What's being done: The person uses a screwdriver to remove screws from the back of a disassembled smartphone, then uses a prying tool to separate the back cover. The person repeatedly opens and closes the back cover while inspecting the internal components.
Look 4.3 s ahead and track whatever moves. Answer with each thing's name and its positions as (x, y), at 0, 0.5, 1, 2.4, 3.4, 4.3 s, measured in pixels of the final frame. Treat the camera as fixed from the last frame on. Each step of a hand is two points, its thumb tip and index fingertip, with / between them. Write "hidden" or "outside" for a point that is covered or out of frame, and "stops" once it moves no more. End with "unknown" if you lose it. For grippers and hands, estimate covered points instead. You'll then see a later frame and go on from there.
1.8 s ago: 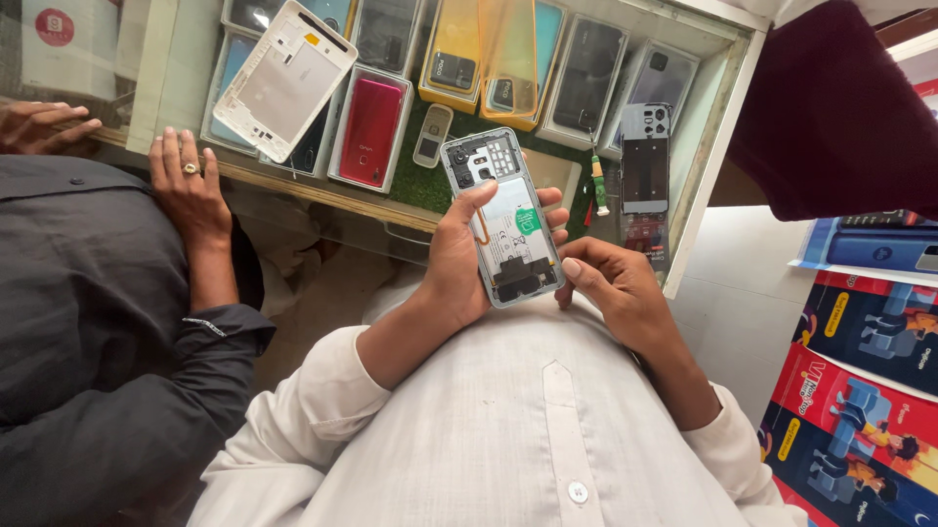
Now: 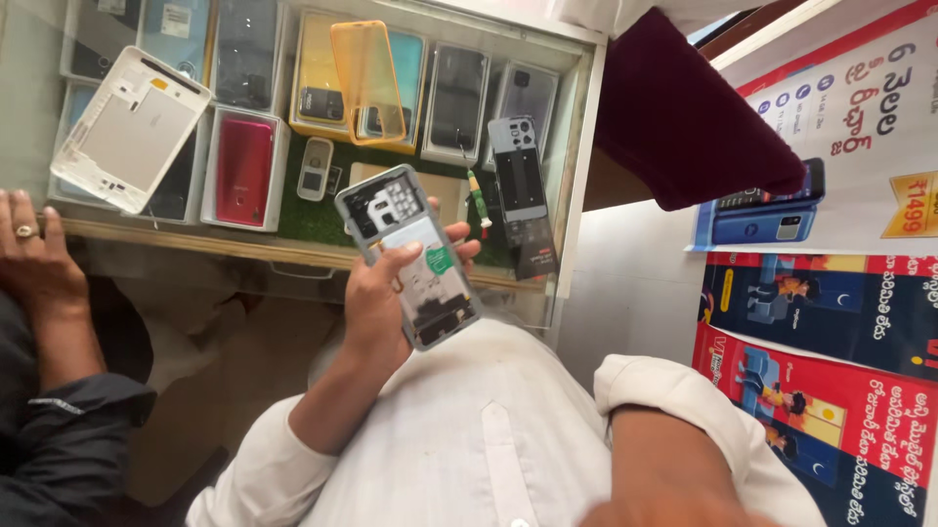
smartphone with exposed internals: (409, 258) (415, 283) (362, 467) outside outside outside
left hand: (415, 247)/(430, 201) (419, 278)/(464, 235) (376, 470)/(430, 454) outside outside outside

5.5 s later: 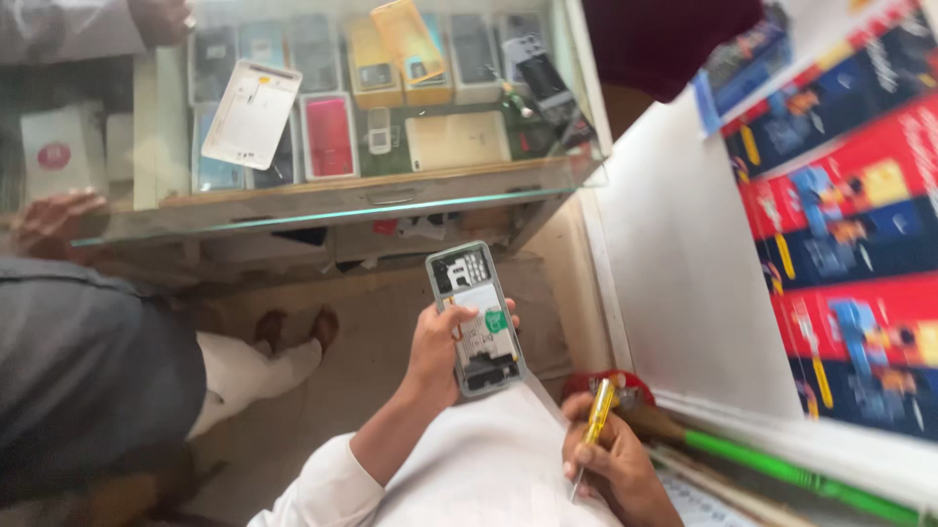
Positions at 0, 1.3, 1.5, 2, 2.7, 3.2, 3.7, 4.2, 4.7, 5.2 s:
smartphone with exposed internals: (475, 321) (432, 130) (431, 129) (429, 117) stops
yellow-handled screwdriver: (594, 430) (513, 159) (509, 156) (501, 154) (511, 144) (505, 150) (508, 160) (499, 153) (504, 156) (491, 150)
left hand: (472, 312)/(495, 290) (439, 121)/(418, 120) (441, 121)/(417, 120) (448, 124)/(373, 85) (453, 129)/(381, 96) (457, 126)/(381, 94) (458, 122)/(382, 86) (458, 123)/(385, 90) (458, 118)/(384, 82) (458, 119)/(384, 82)
right hand: (581, 447)/(573, 424) (500, 156)/(498, 150) (493, 153)/(492, 143) (488, 150)/(490, 141) (488, 142)/(490, 138) (493, 149)/(488, 136) (494, 158)/(487, 141) (492, 154)/(485, 140) stops

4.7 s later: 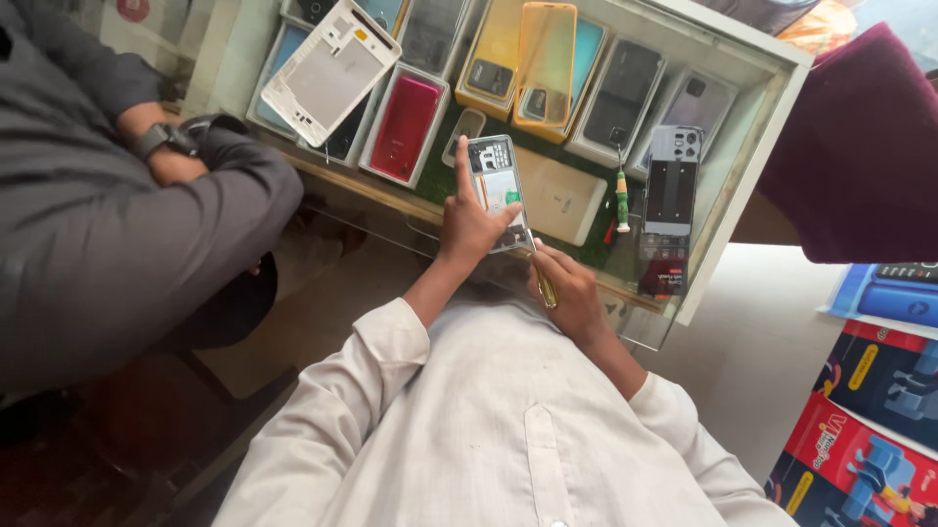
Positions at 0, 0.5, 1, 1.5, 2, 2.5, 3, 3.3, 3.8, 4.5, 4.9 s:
yellow-handled screwdriver: (541, 277) (533, 260) (537, 269) (535, 268) (531, 255) (535, 273) (531, 259) (533, 259) (543, 259) (534, 268) (531, 267)

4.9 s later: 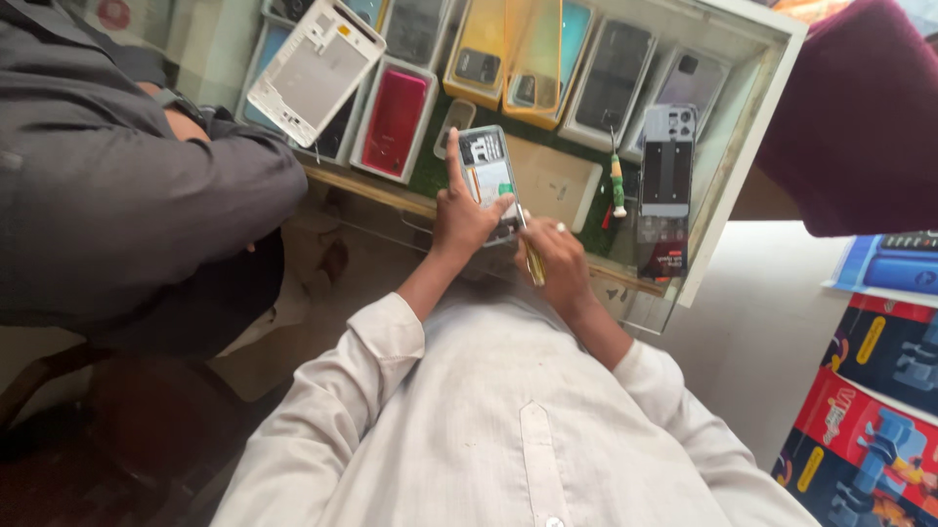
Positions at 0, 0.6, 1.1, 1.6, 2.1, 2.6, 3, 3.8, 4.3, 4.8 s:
smartphone with exposed internals: (490, 186) (489, 184) (489, 181) (488, 180) (488, 180) (489, 182) (491, 186) (500, 190) (501, 178) (521, 177)
yellow-handled screwdriver: (531, 256) (531, 243) (523, 216) (523, 207) (520, 195) (520, 189) (600, 210) (593, 203) (574, 210) (577, 174)
left hand: (515, 194)/(451, 120) (515, 192)/(450, 118) (511, 192)/(449, 117) (513, 189)/(450, 113) (518, 183)/(450, 113) (521, 179)/(451, 112) (517, 190)/(443, 122) (514, 196)/(474, 153) (517, 182)/(477, 144) (534, 180)/(498, 140)
right hand: (521, 243)/(521, 230) (519, 228)/(518, 215) (511, 209)/(510, 196) (504, 193)/(506, 180) (501, 183)/(502, 169) (499, 173)/(499, 155) (581, 179)/(561, 178) (564, 187)/(557, 206) (546, 203)/(539, 212) (546, 168)/(545, 171)

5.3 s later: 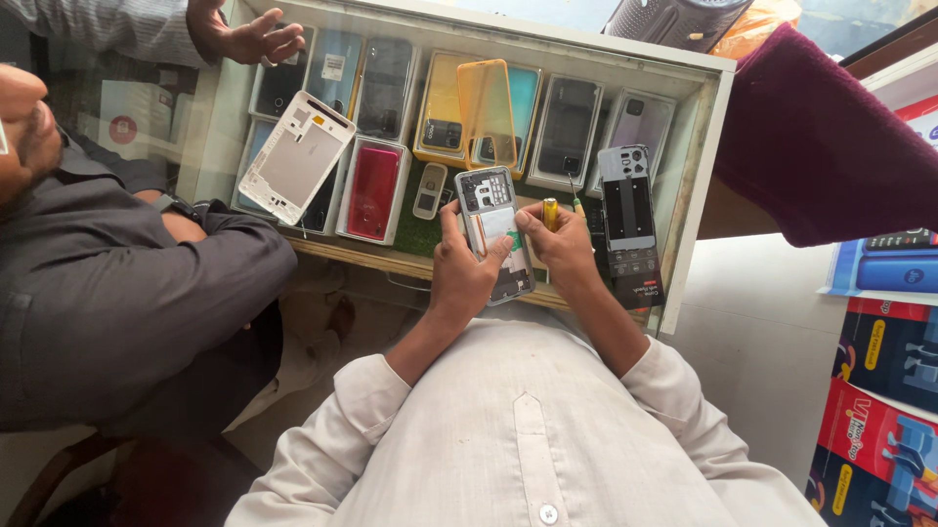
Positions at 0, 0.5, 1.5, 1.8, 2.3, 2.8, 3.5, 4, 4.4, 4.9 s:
smartphone with exposed internals: (495, 234) (494, 246) (482, 273) (503, 287) (474, 311) stops
yellow-handled screwdriver: (550, 217) (541, 217) (573, 273) (586, 249) (590, 283) (559, 308) (537, 320) (540, 319) (531, 310) (545, 320)
left hand: (508, 239)/(471, 202) (506, 250)/(468, 213) (458, 286)/(431, 255) (429, 272)/(464, 252) (470, 314)/(479, 299) (466, 295)/(478, 295) (463, 298)/(474, 266) stops
right hand: (519, 213)/(516, 216) (515, 207)/(509, 216) (555, 262)/(550, 265) (561, 244)/(553, 249) (584, 256)/(563, 268) (544, 300)/(545, 288) (527, 314)/(521, 300) stops

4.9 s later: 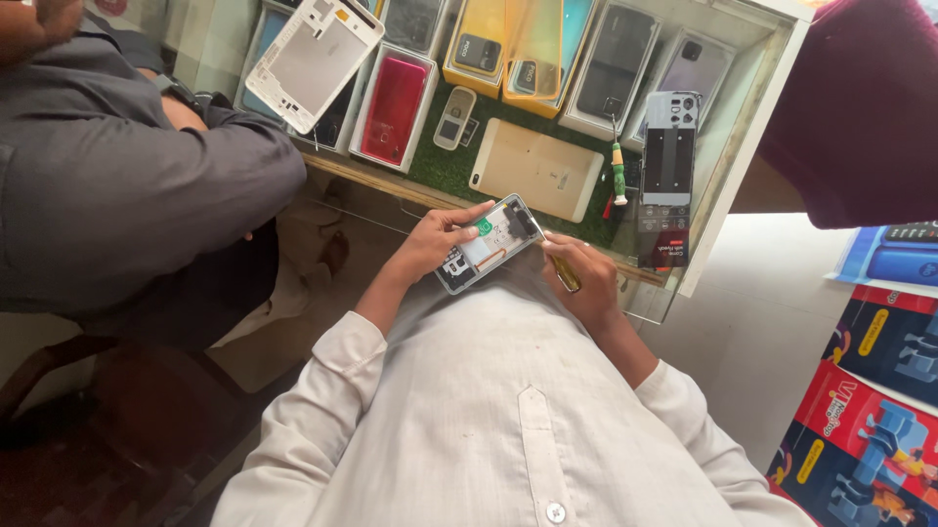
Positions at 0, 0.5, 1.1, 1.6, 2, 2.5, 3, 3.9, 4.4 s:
smartphone with exposed internals: (485, 244) (481, 244) (482, 248) (483, 249) (482, 248) (481, 248) (481, 251) (446, 214) (467, 214)
yellow-handled screwdriver: (560, 266) (542, 248) (540, 248) (545, 247) (542, 247) (547, 251) (545, 249) (607, 226) (579, 183)
left hand: (483, 231)/(499, 199) (483, 231)/(498, 199) (485, 233)/(501, 200) (484, 235)/(501, 203) (484, 235)/(500, 204) (483, 236)/(499, 204) (483, 238)/(500, 206) (444, 215)/(457, 243) (460, 210)/(471, 254)
right hand: (544, 254)/(543, 242) (534, 243)/(533, 232) (530, 241)/(530, 227) (531, 241)/(532, 226) (531, 242)/(532, 228) (533, 245)/(533, 230) (531, 244)/(530, 230) (582, 204)/(564, 201) (548, 180)/(522, 171)

